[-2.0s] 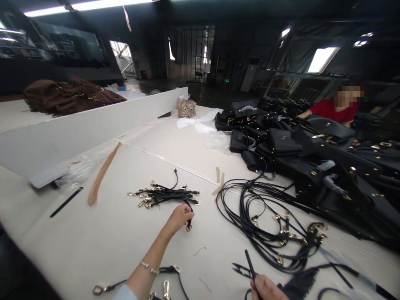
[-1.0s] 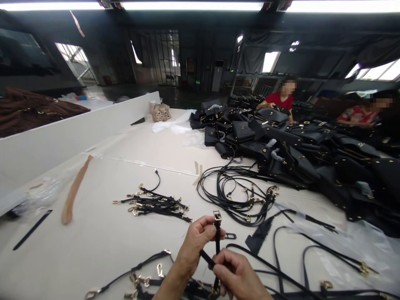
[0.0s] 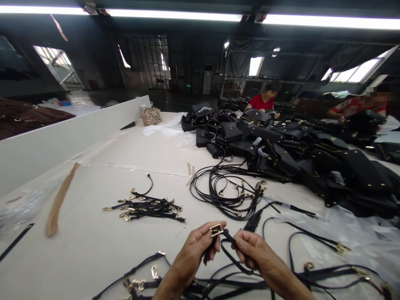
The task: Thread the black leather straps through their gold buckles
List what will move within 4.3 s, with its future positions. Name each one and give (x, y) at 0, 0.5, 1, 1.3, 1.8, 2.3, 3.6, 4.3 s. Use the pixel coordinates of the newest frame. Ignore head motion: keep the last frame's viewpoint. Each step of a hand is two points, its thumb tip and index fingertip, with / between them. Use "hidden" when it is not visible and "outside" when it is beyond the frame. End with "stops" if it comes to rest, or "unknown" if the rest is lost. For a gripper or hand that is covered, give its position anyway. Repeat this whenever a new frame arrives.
short black strap with gold buckle: (214, 236) (218, 240) (223, 244) (218, 238) (220, 240) (215, 239) (213, 240) (217, 238)
long black leather strap: (233, 242) (239, 264) (244, 226) (239, 227) (235, 227) (235, 230) (214, 268) (219, 232)
left hand: (215, 232)/(224, 225) (234, 242)/(239, 248) (229, 239)/(229, 242) (228, 237)/(226, 238) (223, 230)/(225, 231) (218, 241)/(223, 229) (223, 237)/(219, 219) (227, 246)/(229, 236)
right hand: (235, 235)/(235, 249) (218, 229)/(214, 221) (258, 202)/(238, 203) (231, 236)/(227, 224) (237, 223)/(232, 224) (237, 226)/(230, 228) (227, 252)/(217, 237) (233, 225)/(227, 220)

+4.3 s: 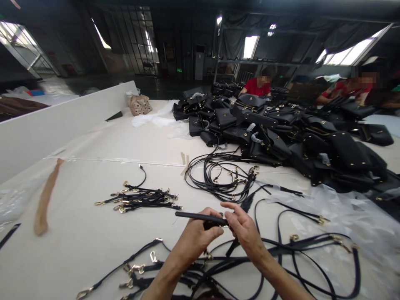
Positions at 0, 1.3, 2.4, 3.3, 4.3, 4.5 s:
short black strap with gold buckle: (211, 224) (210, 226) (210, 231) (203, 233) stops
long black leather strap: (212, 218) (220, 225) (226, 230) (224, 229) (220, 233) (216, 235)
left hand: (221, 231)/(223, 222) (219, 230)/(219, 223) (221, 238)/(217, 217) (194, 219)/(193, 227) (205, 243)/(208, 227) (210, 240)/(210, 233)
right hand: (227, 211)/(221, 206) (223, 218)/(235, 229) (218, 238)/(213, 223) (226, 231)/(223, 230) (216, 217)/(221, 241) (215, 225)/(225, 252)

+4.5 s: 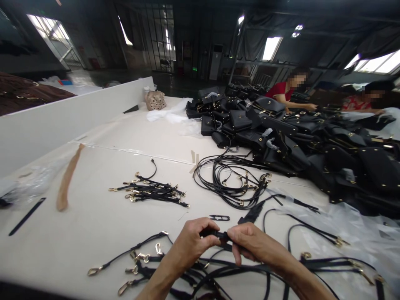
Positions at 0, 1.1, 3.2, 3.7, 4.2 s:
short black strap with gold buckle: (211, 234) (218, 246) hidden (146, 289) (155, 255)
long black leather strap: (226, 238) (229, 250) outside (238, 249) (253, 262)
left hand: (219, 241)/(220, 234) (227, 256)/(226, 248) outside outside (144, 261)/(150, 253)
right hand: (227, 227)/(236, 256) (229, 249)/(238, 268) outside unknown

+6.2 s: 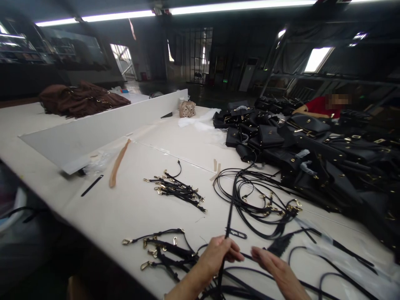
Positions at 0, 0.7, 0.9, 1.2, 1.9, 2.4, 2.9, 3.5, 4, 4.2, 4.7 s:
short black strap with gold buckle: hidden (197, 198) (205, 201) (222, 246) (239, 271) (236, 250) (234, 253) (244, 264) (245, 272) (245, 275) (250, 281)
long black leather strap: (227, 232) (244, 232) (255, 234) (257, 243) (265, 264) (253, 285) (253, 280) (254, 269) (252, 263) (272, 256) (275, 268)
left hand: (231, 236)/(238, 250) (209, 210)/(208, 210) (213, 205)/(213, 209) (221, 211)/(226, 216) (252, 261)/(250, 242) (243, 258)/(239, 235) (241, 256)/(238, 242) (241, 269)/(254, 264) (264, 293)/(261, 269) (253, 268)/(252, 266) (261, 280)/(255, 284)
right hand: (251, 247)/(245, 249) (248, 235)/(243, 242) (257, 238)/(250, 241) (260, 239)/(253, 250) (273, 266)/(265, 278) (263, 289)/outside (264, 287)/(256, 299) (259, 267)/(252, 261) (244, 263)/(251, 262) (264, 249)/(256, 255) (302, 254)/(279, 247)

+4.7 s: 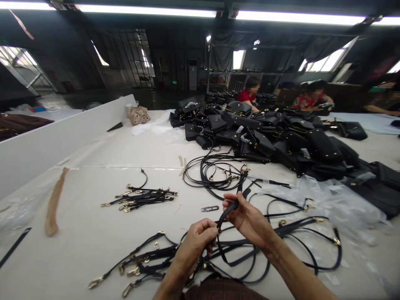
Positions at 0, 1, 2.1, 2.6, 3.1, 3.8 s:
long black leather strap: (226, 213) (237, 218) hidden hidden (216, 231) (229, 228)
left hand: (219, 227)/(218, 234) (220, 227)/(222, 227) unknown
right hand: (237, 194)/(226, 198) (233, 221)/(227, 218) (219, 235)/(215, 223) unknown

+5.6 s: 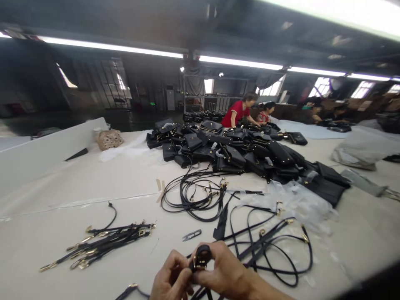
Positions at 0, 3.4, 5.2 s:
short black strap with gold buckle: (199, 263) outside hidden
long black leather strap: (204, 253) (171, 265) (229, 260)
left hand: (188, 264)/(184, 273) (51, 289)/(53, 286) (59, 287)/(54, 280)

